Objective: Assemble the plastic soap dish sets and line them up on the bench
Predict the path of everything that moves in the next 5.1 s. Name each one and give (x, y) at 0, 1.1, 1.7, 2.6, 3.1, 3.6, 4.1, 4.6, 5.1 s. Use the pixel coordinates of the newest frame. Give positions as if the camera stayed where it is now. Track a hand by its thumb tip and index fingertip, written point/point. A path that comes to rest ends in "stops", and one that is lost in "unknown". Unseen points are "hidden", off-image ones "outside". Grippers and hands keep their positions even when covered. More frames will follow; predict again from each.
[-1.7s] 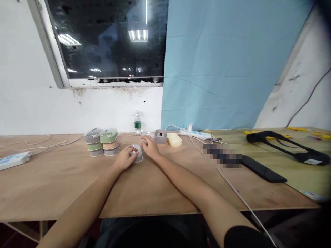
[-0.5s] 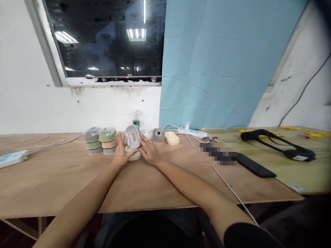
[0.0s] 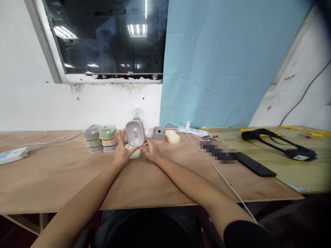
gray soap dish shell: (135, 133) (158, 130) stops
left hand: (137, 147)/(119, 131) (139, 152)/(138, 146) unknown
right hand: (141, 147)/(141, 139) (161, 136)/(159, 130) (163, 135)/(167, 129) (164, 133)/(163, 130) (162, 135)/(160, 132) (162, 135)/(160, 133) (163, 134)/(161, 130) stops

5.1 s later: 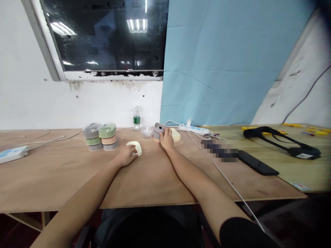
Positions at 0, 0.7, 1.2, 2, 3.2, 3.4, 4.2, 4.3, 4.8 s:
cream soap dish base: (135, 148) (135, 148) (135, 140) (145, 126) (173, 132) stops
green soap dish shell: (107, 131) (107, 131) (107, 131) (107, 131) (107, 131) (111, 132) (136, 144) stops
clear plastic lid: (107, 127) (107, 127) (107, 127) (107, 127) (107, 127) (111, 128) (136, 140) stops
left hand: (138, 155)/(137, 154) (137, 155)/(138, 153) (131, 140)/(132, 142) (124, 136)/(127, 139) (112, 137)/(107, 129) (111, 136)/(109, 127) (135, 147)/(137, 139) stops
right hand: (162, 133)/(163, 128) (163, 133)/(162, 129) (148, 141)/(146, 135) (150, 138)/(148, 136) (182, 135)/(180, 133) (180, 134)/(179, 132) (177, 135)/(175, 133) stops

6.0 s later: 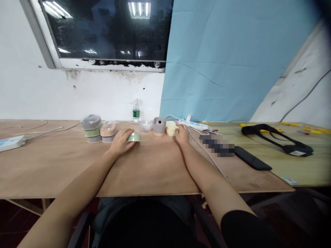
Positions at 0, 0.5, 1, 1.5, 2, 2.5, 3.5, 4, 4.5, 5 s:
green soap dish shell: (134, 136) (134, 134) (134, 135) (134, 135) (129, 132) (130, 134) (133, 137) (133, 137) hidden hidden
clear plastic lid: (134, 133) (135, 129) (136, 132) (138, 134) (139, 136) (145, 119) (147, 124) stops
cream soap dish base: hidden (136, 141) (133, 142) (132, 140) (126, 135) (128, 137) (132, 141) stops
left hand: (134, 141)/(135, 131) (131, 136)/(130, 127) (125, 132)/(128, 128) (122, 129)/(126, 131) (115, 125)/(119, 131) (117, 126)/(122, 130) (122, 129)/(125, 134) stops
right hand: (178, 129)/(176, 125) (150, 139)/(149, 129) (142, 148)/(140, 133) (144, 144)/(140, 134) (142, 140)/(142, 139) (144, 123)/(144, 121) (145, 134)/(146, 127) (147, 134)/(147, 131) (146, 130)/(145, 125) (146, 130)/(145, 127)

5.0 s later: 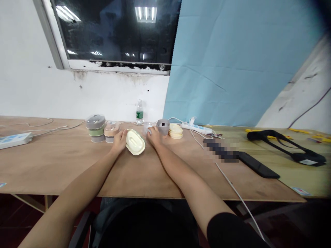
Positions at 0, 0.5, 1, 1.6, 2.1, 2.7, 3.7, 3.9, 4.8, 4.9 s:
green soap dish shell: hidden hidden hidden (136, 137) (136, 146) (136, 141) (139, 134) (144, 126) (162, 126) (161, 124)
right hand: (149, 132)/(148, 128) (149, 133)/(149, 125) (149, 132)/(148, 125) (140, 138)/(139, 128) (138, 141)/(132, 136) (142, 138)/(133, 134) (145, 135)/(146, 129) (155, 128)/(155, 126) (173, 122)/(173, 124) (173, 120)/(173, 122)

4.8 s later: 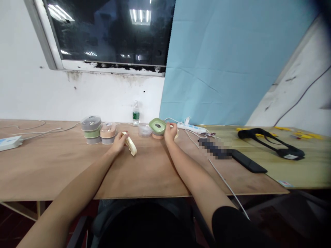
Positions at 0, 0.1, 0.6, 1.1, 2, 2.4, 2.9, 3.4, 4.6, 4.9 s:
green soap dish shell: (158, 126) (157, 124) (160, 113) (162, 121) stops
cream soap dish base: (131, 145) (131, 144) (130, 145) (131, 145) (132, 143) (134, 136) (180, 117) (172, 127) stops
peach soap dish shell: (108, 132) (108, 132) (108, 132) (108, 132) (108, 132) (108, 132) (110, 132) (112, 132) (114, 130) (130, 134)
clear plastic lid: (108, 127) (108, 127) (108, 127) (108, 127) (108, 127) (108, 127) (110, 127) (111, 127) (113, 127) (130, 130)
left hand: (128, 134)/(128, 131) (128, 134)/(128, 131) (129, 134)/(128, 132) (129, 134)/(128, 132) (127, 133)/(127, 133) (125, 132)/(124, 129) (116, 130)/(112, 126) (116, 135)/(111, 127) (118, 134)/(111, 127) (130, 140)/(127, 130)
right hand: (169, 122)/(169, 124) (169, 121)/(169, 122) (162, 115)/(166, 111) (166, 115)/(170, 116) (152, 135)/(152, 130) (141, 144)/(140, 142) (178, 126)/(180, 125) (177, 131)/(177, 128) (169, 130)/(170, 125) (152, 139)/(152, 131)

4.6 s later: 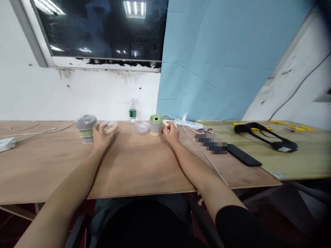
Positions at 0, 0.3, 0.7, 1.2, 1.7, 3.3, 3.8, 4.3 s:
peach soap dish shell: (110, 129) (126, 132) (135, 141) (134, 143) (134, 150) (132, 140) (128, 138) (127, 132)
clear plastic lid: (109, 125) (126, 128) (135, 137) (134, 136) (128, 134) (143, 123) stops
left hand: (114, 133)/(107, 126) (127, 139)/(123, 128) (134, 146)/(133, 134) (133, 146)/(128, 127) (120, 129)/(118, 126) (130, 141)/(127, 131) (123, 131)/(127, 135) (122, 128)/(132, 130)
right hand: (166, 127)/(166, 122) (149, 137)/(149, 129) (142, 145)/(139, 134) (144, 136)/(143, 132) (141, 139)/(136, 133) (140, 141)/(139, 133) (137, 145)/(138, 130) (137, 143)/(136, 139)

